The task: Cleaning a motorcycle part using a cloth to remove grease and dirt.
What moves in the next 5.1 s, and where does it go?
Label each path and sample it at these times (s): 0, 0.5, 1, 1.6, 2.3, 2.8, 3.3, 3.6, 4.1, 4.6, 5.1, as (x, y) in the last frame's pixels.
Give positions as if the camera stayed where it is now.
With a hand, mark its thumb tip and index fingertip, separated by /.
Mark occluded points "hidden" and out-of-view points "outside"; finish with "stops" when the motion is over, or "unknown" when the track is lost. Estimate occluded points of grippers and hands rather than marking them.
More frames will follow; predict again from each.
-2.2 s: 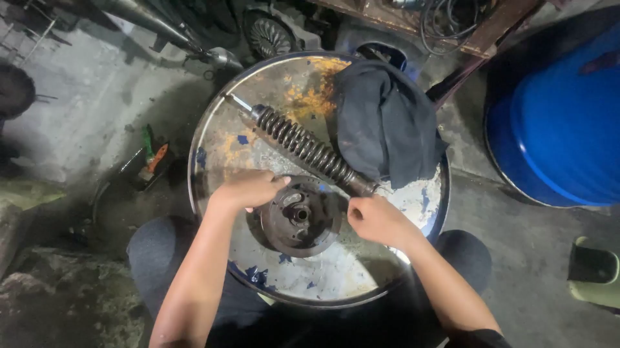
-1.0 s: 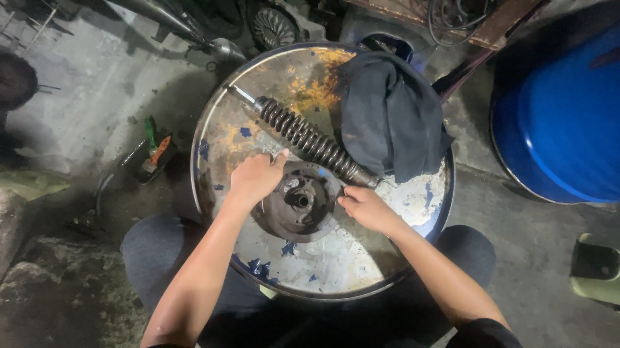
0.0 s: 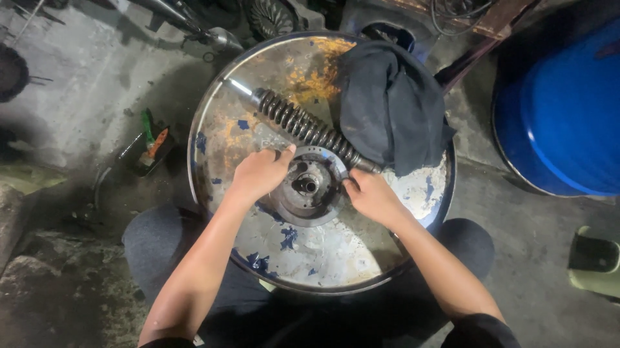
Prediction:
round metal motorcycle part with central hub: (308, 186) (309, 190) (306, 188) (308, 190) (304, 198) (303, 199) (306, 198) (305, 198) (308, 192) stops
dark gray cloth: (392, 106) (392, 106) (392, 106) (389, 97) (371, 111) (370, 109) (373, 110) (374, 111) (377, 107) (381, 103) (385, 108)
left hand: (292, 148)/(275, 165) (298, 159)/(279, 158) (285, 158)/(280, 164) (284, 159)/(279, 167) (282, 160)/(278, 164) (277, 164)/(274, 160) (281, 165)/(276, 160) (281, 163)/(278, 166) (277, 163)/(277, 164) stops
right hand: (346, 183)/(351, 188) (343, 187)/(344, 187) (354, 189)/(353, 186) (374, 154)/(380, 155) (313, 172)/(303, 162) (314, 176)/(304, 162) (313, 171)/(308, 161) (313, 166)/(315, 168) (338, 167)/(338, 157) (384, 136)/(381, 130) (409, 140)/(402, 124)

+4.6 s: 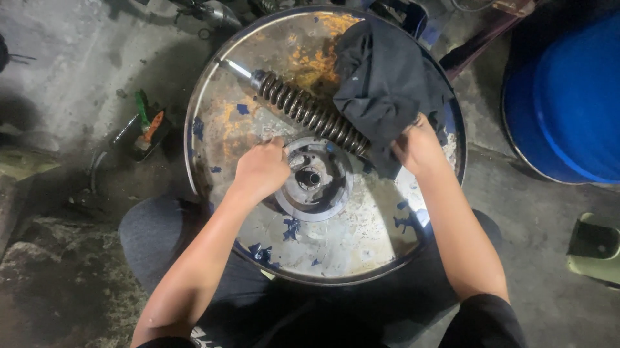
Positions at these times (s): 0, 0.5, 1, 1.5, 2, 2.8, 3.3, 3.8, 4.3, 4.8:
right hand: (392, 122)/(390, 116) (418, 127)/(410, 109) (393, 173)/(385, 137) (360, 172)/(356, 163) (421, 167)/(400, 162) (348, 164)/(334, 155) (342, 184)/(333, 161) (338, 180)/(340, 173) (339, 177)/(346, 177) (349, 178)/(353, 176)

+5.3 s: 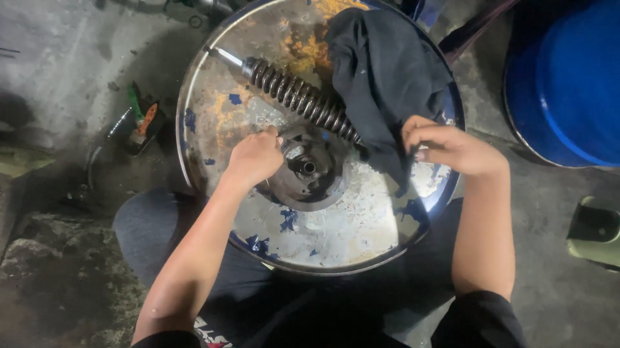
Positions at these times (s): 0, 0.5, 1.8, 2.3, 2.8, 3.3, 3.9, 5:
right hand: (411, 155)/(411, 159) (347, 154)/(348, 147) (368, 187)/(366, 189) (364, 154)/(354, 146) (350, 151)/(343, 146) (335, 146)/(334, 142) (374, 182)/(370, 184) (357, 149)/(356, 141)

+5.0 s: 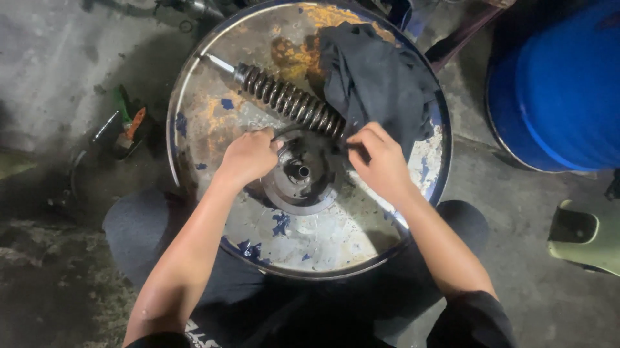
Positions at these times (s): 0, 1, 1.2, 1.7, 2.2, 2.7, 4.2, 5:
left hand: (276, 142)/(269, 143) (277, 140)/(268, 139) (278, 140)/(269, 138) (277, 141)/(269, 138) (276, 139)/(268, 137) (279, 141)/(269, 139) (288, 139)/(281, 140) (284, 142)/(277, 141)
right hand: (350, 152)/(349, 144) (333, 166)/(332, 167) (335, 173)/(334, 172) (339, 183)/(334, 177) (374, 168)/(376, 171) (329, 157)/(323, 153) (341, 161)/(339, 158) (387, 164)/(376, 134)

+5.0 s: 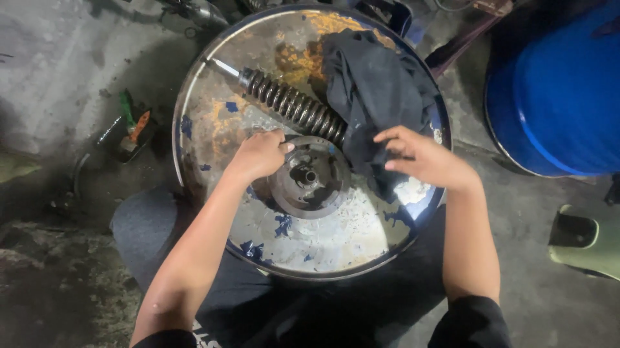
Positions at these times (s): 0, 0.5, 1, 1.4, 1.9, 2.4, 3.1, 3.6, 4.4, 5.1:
round metal motorcycle part with central hub: (309, 177) (310, 177) (308, 176) (308, 177) (304, 174) (302, 174) (303, 174) (303, 175) (302, 155) (302, 153)
coil spring shock absorber: (291, 104) (291, 104) (291, 104) (291, 104) (291, 104) (291, 104) (291, 104) (291, 104) (296, 84) (299, 82)
left hand: (289, 145)/(281, 145) (289, 144)/(280, 144) (289, 144)/(279, 145) (289, 144)/(280, 145) (290, 145)/(281, 144) (288, 145)/(279, 145) (288, 145)/(279, 145) (290, 144)/(281, 146) (288, 124)/(280, 127) (287, 122)/(280, 124)
right hand: (389, 168)/(379, 138) (404, 145)/(391, 146) (385, 185)/(372, 193) (366, 154)/(358, 150) (316, 204)/(314, 205) (327, 207)/(321, 210) (324, 205)/(324, 202) (335, 213)/(323, 202) (325, 196)/(321, 181) (315, 193)/(319, 184)

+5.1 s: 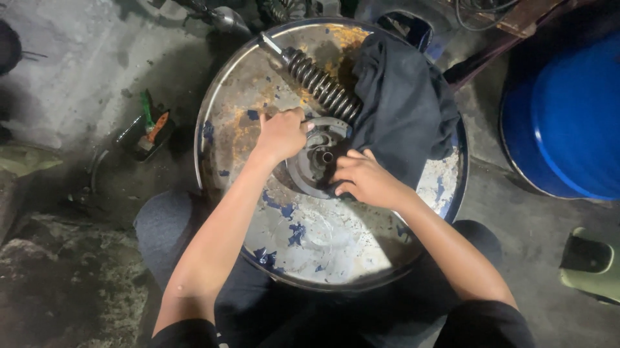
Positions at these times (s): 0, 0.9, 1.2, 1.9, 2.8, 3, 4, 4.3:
right hand: (334, 196)/(337, 187) (344, 189)/(336, 183) (344, 179)/(335, 183) (383, 187)/(371, 190) (384, 214)/(395, 213) (380, 214)/(378, 203) (356, 180)/(348, 174) (350, 178)/(344, 168)

